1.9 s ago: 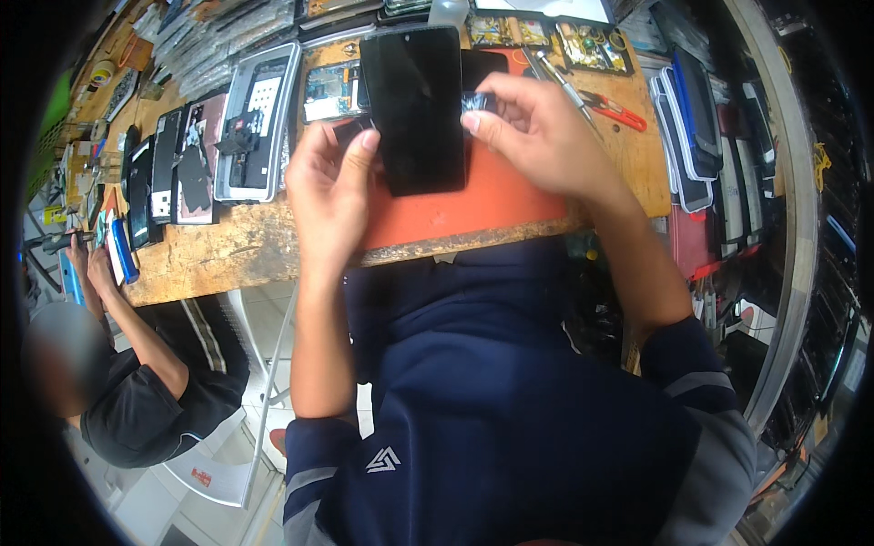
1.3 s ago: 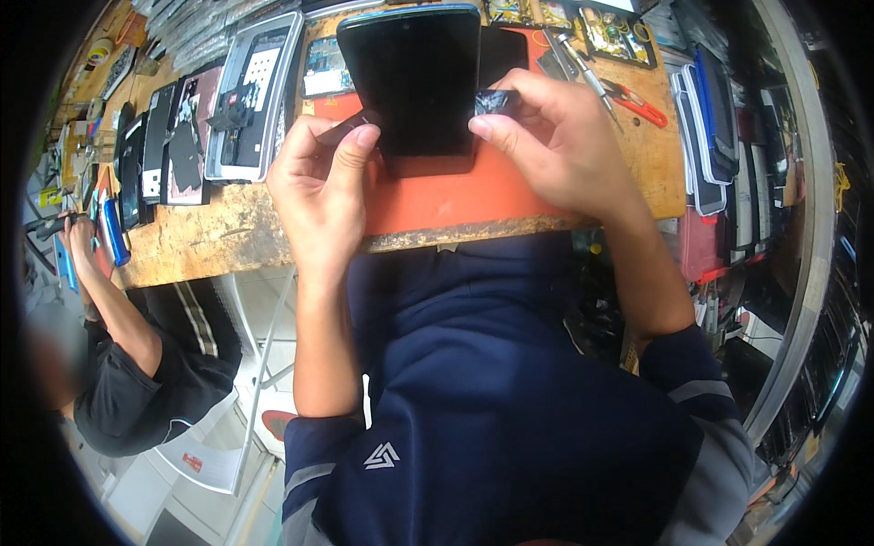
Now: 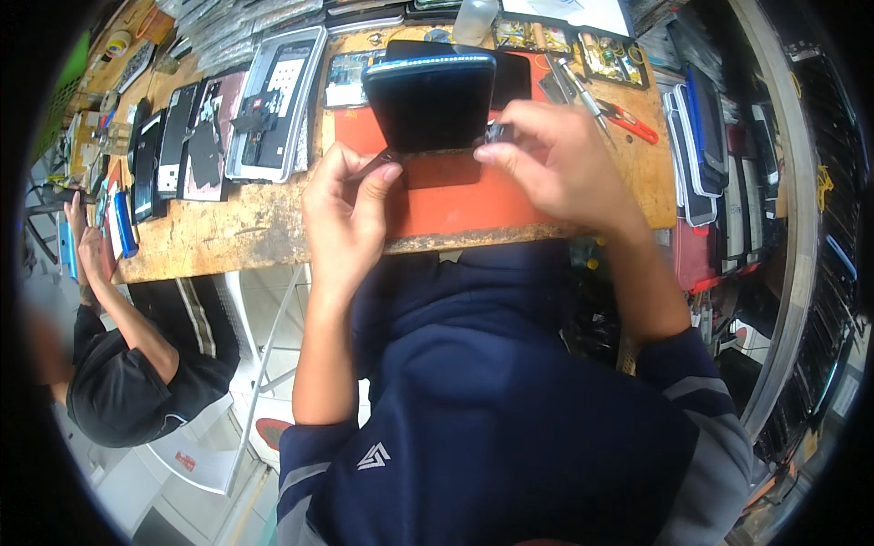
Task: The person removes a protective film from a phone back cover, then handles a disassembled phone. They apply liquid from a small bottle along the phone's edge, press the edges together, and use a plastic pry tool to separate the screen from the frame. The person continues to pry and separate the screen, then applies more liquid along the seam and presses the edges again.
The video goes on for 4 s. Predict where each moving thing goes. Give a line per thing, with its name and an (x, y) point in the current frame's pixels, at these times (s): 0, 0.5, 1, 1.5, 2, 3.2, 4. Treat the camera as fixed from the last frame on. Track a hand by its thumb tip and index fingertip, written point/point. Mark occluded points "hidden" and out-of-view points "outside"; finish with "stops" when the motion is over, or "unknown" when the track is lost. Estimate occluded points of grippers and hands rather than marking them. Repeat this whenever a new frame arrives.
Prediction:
blue-framed disassembled phone: (433, 101) (443, 103) (437, 110) (421, 109) (414, 115) (418, 112) (434, 115)
right hand: (484, 150)/(512, 148) (484, 148)/(516, 143) (483, 170)/(498, 162) (481, 162)/(506, 153) (474, 170)/(497, 160) (475, 165)/(494, 150) (473, 174)/(494, 160)

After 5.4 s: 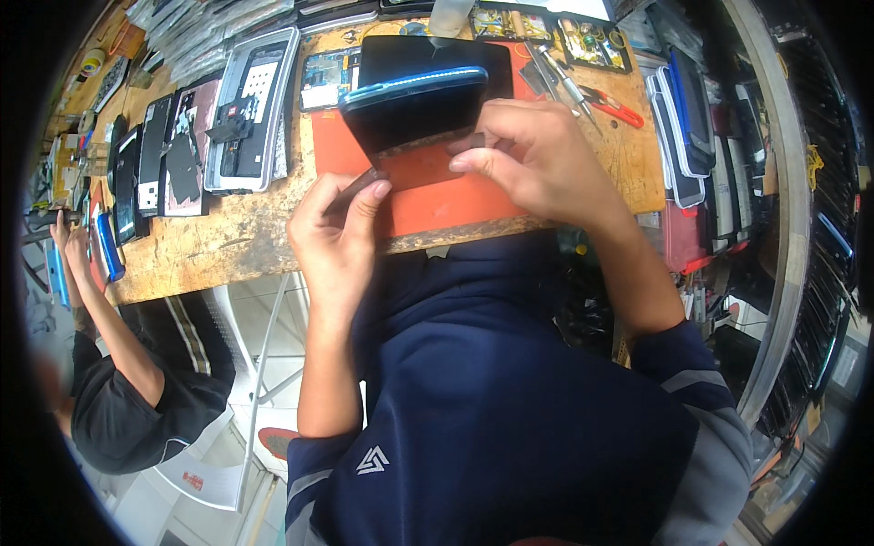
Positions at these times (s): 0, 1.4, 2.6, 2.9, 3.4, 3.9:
blue-framed disassembled phone: (415, 109) (404, 101) (390, 116) (388, 106) (400, 114) (407, 109)
left hand: (382, 182)/(373, 188) (370, 170)/(364, 170) (370, 183)/(366, 196) (376, 187)/(364, 210) (373, 182)/(370, 191) (372, 184)/(368, 189)
right hand: (456, 163)/(499, 154) (450, 171)/(464, 150) (454, 179)/(471, 159) (454, 170)/(486, 157) (454, 185)/(479, 163) (457, 184)/(483, 162)

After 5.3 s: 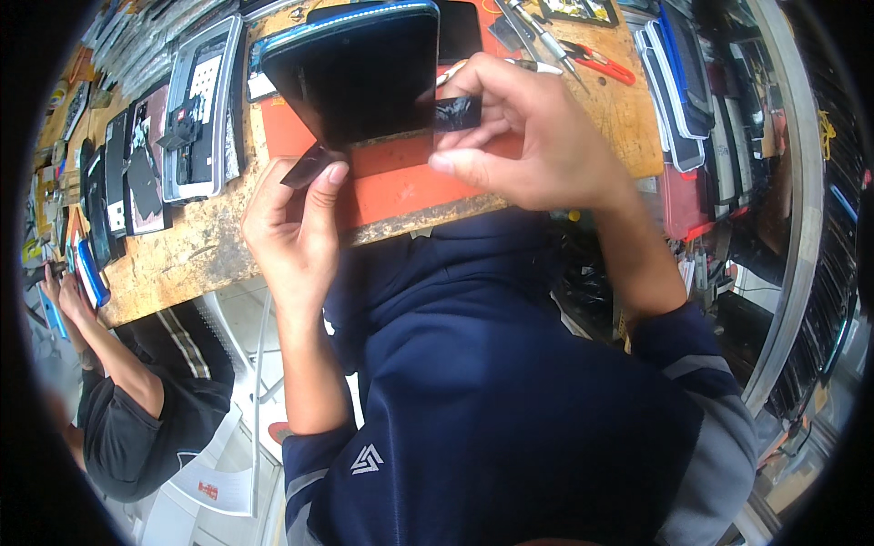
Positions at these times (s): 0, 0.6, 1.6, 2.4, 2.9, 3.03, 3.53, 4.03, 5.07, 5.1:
blue-framed disassembled phone: (355, 74) (355, 81) (364, 102) (372, 104) (301, 216) (286, 245) (275, 153) (278, 177) (314, 184) (314, 177)
dark plastic film strip: (380, 141) (385, 134) (396, 131) outside outside stops
flat metal pry tool with white label: (519, 30) (519, 30) (519, 30) (519, 30) (519, 30) (519, 30) (519, 30) (519, 30) (594, 35) (620, 36)
left hand: (339, 167)/(333, 165) (335, 170)/(329, 177) (340, 181)/(308, 151) (374, 154)/(368, 73) (372, 258)/(213, 233) (313, 300)/(200, 238) (191, 186)/(231, 104) (185, 184)/(243, 96) (211, 186)/(237, 110) (210, 182)/(239, 107)
right hand: (447, 146)/(451, 128) (440, 145)/(457, 126) (448, 157)/(460, 140) outside (390, 241)/(365, 206) (373, 258)/(348, 226) (379, 173)/(370, 157) (478, 143)/(481, 126) (612, 70)/(613, 78) (611, 73)/(611, 78)

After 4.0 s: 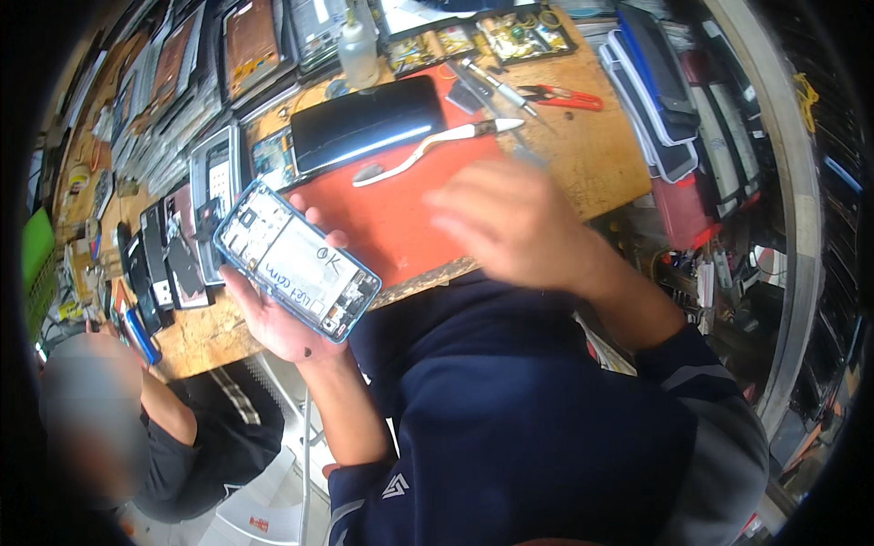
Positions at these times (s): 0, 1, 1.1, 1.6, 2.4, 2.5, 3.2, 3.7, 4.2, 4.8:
blue-framed disassembled phone: (296, 259) (328, 260) (327, 255) (324, 249) (323, 249) (322, 248) (325, 247) (324, 247) (323, 249) (328, 233)
flat metal pry tool with white label: (474, 87) (543, 75) (563, 73) (470, 299) (455, 295) (456, 281) (460, 257) (459, 300) (456, 285) (504, 160)
left hand: (220, 272)/(254, 197) (242, 271)/(252, 206) (242, 268)/(253, 202) (239, 248)/(257, 193) (237, 245)/(257, 191) (238, 244)/(258, 190) (242, 242)/(263, 187) (242, 241)/(262, 187) (237, 256)/(257, 189) (251, 223)/(267, 179)
right hand: (453, 211)/(452, 195) (574, 102)/(578, 109) (571, 107)/(573, 112) (435, 288)/(436, 277) (430, 290)/(431, 279) (430, 287)/(427, 274) (434, 265)/(429, 260) (430, 285)/(437, 280) (419, 275)/(420, 267) (469, 170)/(469, 113)

